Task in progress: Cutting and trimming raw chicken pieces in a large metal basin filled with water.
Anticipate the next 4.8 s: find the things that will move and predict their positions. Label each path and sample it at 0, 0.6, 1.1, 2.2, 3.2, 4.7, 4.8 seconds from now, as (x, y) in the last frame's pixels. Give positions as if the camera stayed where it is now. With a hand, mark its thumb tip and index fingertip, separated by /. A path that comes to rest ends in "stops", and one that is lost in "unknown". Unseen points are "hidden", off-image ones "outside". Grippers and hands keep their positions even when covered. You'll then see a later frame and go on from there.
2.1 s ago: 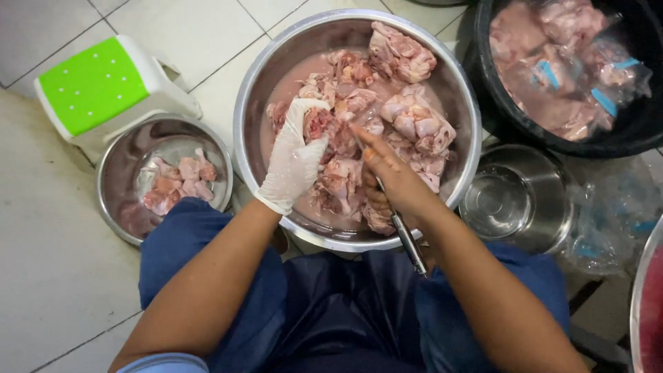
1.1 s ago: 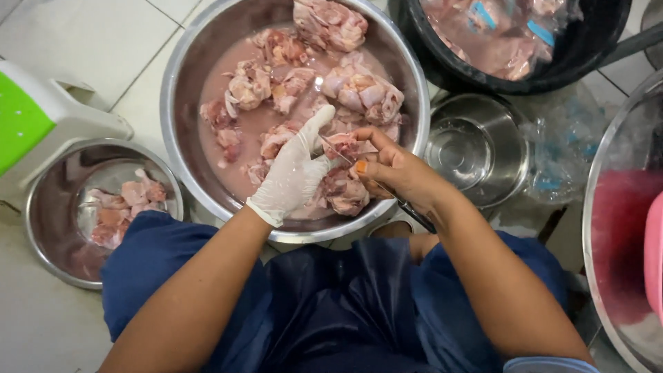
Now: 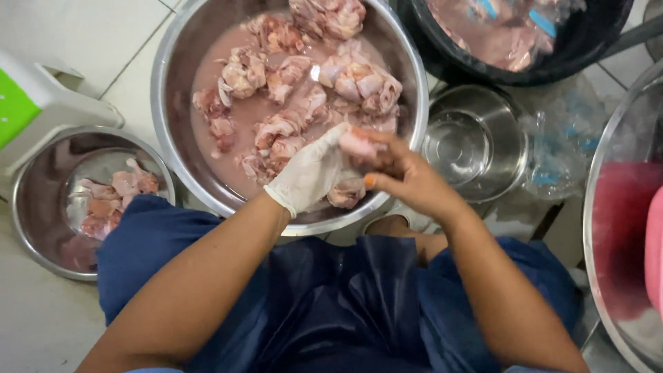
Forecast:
steel kitchen knife: (423, 205) (412, 212) (396, 173) (452, 134) (397, 152) (391, 152) (391, 154)
small pink-red chicken piece: (359, 145) (350, 129) (342, 126) (288, 161) (283, 166) (245, 113) (234, 106)
left hand: (345, 127)/(368, 132) (344, 159)/(337, 90) (344, 153)/(339, 95) (295, 176)/(288, 182) (294, 186)/(270, 179) (230, 117)/(250, 118) (217, 119)/(236, 115)
right hand: (361, 180)/(359, 125) (369, 162)/(361, 130) (388, 144)/(369, 126) (451, 142)/(463, 140) (398, 162)/(405, 153) (392, 162)/(398, 153) (394, 164)/(399, 153)

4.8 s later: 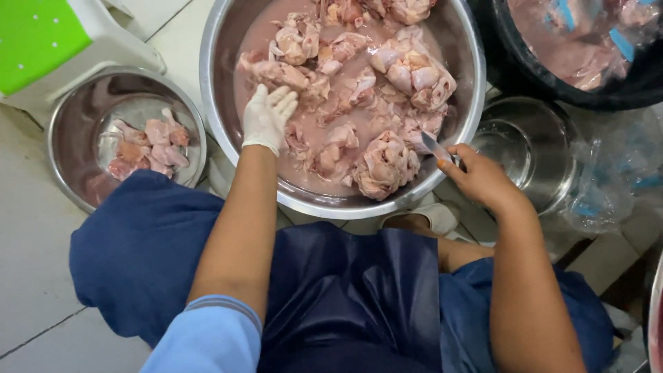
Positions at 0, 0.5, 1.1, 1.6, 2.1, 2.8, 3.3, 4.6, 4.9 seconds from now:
steel kitchen knife: (439, 151) (432, 144) (419, 136) (456, 142) (467, 145) (455, 155) (451, 192) (342, 167) (334, 158)
clump of pale chicken pieces: (296, 38) (300, 28) (293, 31) (299, 37) (283, 48) (332, 128) (332, 127) (328, 127) (325, 128)
left hand: (261, 84)/(280, 83) (303, 60)/(302, 37) (296, 47)/(307, 22) (289, 64)/(279, 63) (273, 47)/(265, 26) (286, 133)/(281, 135) (295, 154)/(282, 153) (293, 170)/(297, 159) (291, 169)/(295, 159)
right hand: (441, 162)/(446, 153) (437, 158)/(439, 148) (423, 150)/(424, 133) (459, 152)/(458, 140) (467, 158)/(468, 144) (457, 172)/(460, 159) (429, 168)/(413, 173) (327, 165)/(335, 166) (331, 168)/(339, 170)

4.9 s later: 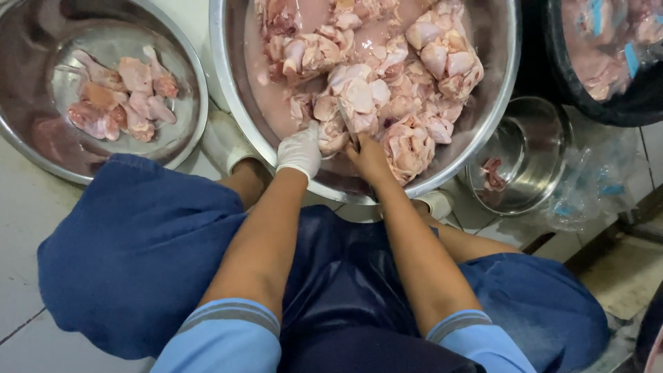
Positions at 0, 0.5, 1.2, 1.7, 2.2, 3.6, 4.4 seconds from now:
steel kitchen knife: (352, 135) (349, 126) (376, 120) (405, 123) (446, 144) (526, 153) (518, 151)
clump of pale chicken pieces: (350, 100) (349, 100) (347, 95) (341, 98) (361, 84) stops
pale chicken drumstick with skin: hidden hidden (361, 132) (371, 125) (409, 147) (485, 131) (519, 116)
left hand: (312, 143)/(315, 131) (317, 143)/(316, 129) (324, 134)/(315, 130) (310, 136)/(307, 122) (401, 150)/(420, 126) (490, 117)/(489, 118) (533, 122)/(541, 104)
right hand: (348, 145)/(355, 148) (354, 148)/(360, 146) (366, 124)/(365, 126) (389, 122)/(387, 122) (422, 141)/(414, 133) (495, 141)/(490, 144) (540, 139)/(484, 131)

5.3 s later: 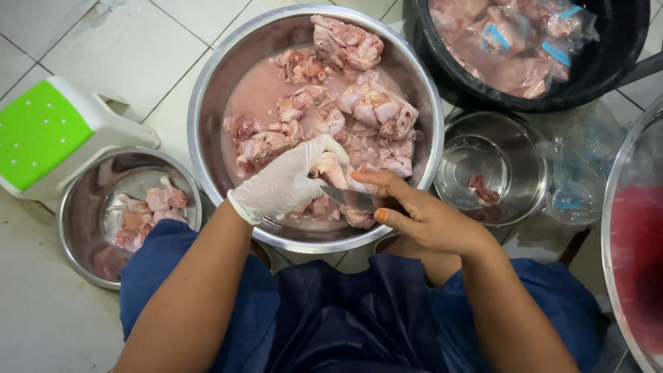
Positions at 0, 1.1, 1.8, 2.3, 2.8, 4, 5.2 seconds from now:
steel kitchen knife: (358, 201) (351, 209) (352, 186) (357, 182) (347, 203) (349, 195) (423, 167)
pale chicken drumstick with skin: (336, 171) (334, 183) (345, 197) (337, 181) (332, 185) (335, 186) (373, 181)
left hand: (332, 200)/(352, 171) (337, 207)/(355, 184) (335, 207)/(361, 176) (309, 193)/(345, 197) (333, 194)/(344, 170) (328, 203)/(347, 175) (345, 177)/(350, 164)
right hand: (372, 206)/(351, 169) (367, 218)/(348, 191) (371, 201)/(353, 176) (376, 198)/(352, 169) (362, 215)/(346, 188) (364, 207)/(348, 182) (392, 164)/(388, 156)

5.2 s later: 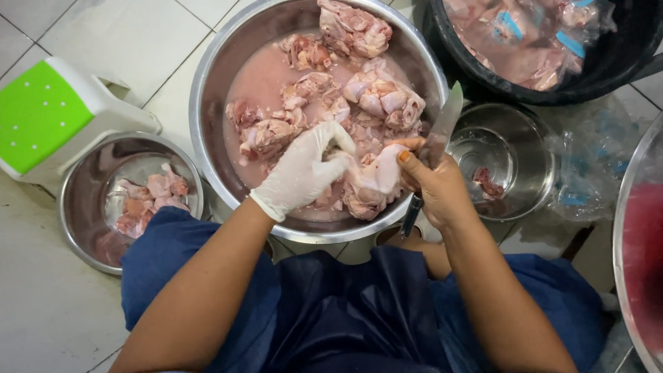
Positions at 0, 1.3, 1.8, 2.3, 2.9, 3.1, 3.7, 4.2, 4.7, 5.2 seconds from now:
steel kitchen knife: (431, 157) (419, 167) (367, 171) (357, 165) (349, 162) (348, 162) (399, 169) (408, 170) (411, 165) (427, 161)
pale chicken drumstick with skin: (379, 170) (371, 154) (359, 162) (352, 170) (355, 178) (356, 176) (371, 184) (365, 152) (368, 154) (379, 160)
left hand: (350, 166)/(356, 152) (344, 140)/(352, 142) (347, 137)/(351, 152) (355, 178)/(358, 150) (351, 188)/(355, 162) (348, 183)/(346, 161) (370, 184)/(366, 154) (358, 158)/(351, 152) (347, 170)/(355, 136) (358, 174)/(369, 141)
right hand: (398, 153)/(394, 145) (426, 134)/(394, 132) (380, 185)/(368, 134) (364, 181)/(355, 147) (359, 177)/(353, 151) (355, 176)/(346, 147) (398, 148)/(389, 129) (397, 147)/(388, 161) (383, 160)/(381, 148) (400, 148)/(407, 147)

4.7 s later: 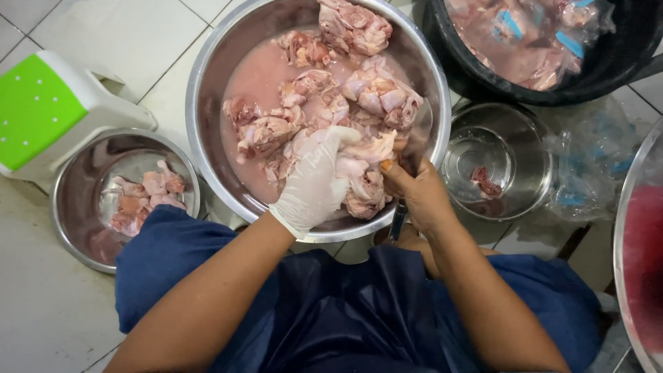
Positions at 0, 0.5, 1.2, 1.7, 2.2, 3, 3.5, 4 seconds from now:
steel kitchen knife: (411, 166) (427, 162) (409, 165) (414, 173) (413, 168) (395, 189) (390, 181) (391, 192)
pale chicken drumstick with skin: (368, 154) (379, 160) (370, 158) (377, 159) (376, 161) (263, 171) (84, 195) (145, 190)
left hand: (346, 171)/(355, 136) (357, 175)/(368, 142) (366, 167)/(372, 153) (353, 173)/(370, 147) (367, 173)/(367, 154) (281, 149)/(285, 150) (122, 184)/(115, 183) (155, 179)/(149, 169)
right hand: (382, 161)/(380, 149) (400, 149)/(407, 148) (373, 169)/(388, 148) (390, 154)/(396, 151) (374, 167)/(386, 151) (378, 168)/(373, 164) (374, 165)/(365, 158) (369, 194)/(366, 167)

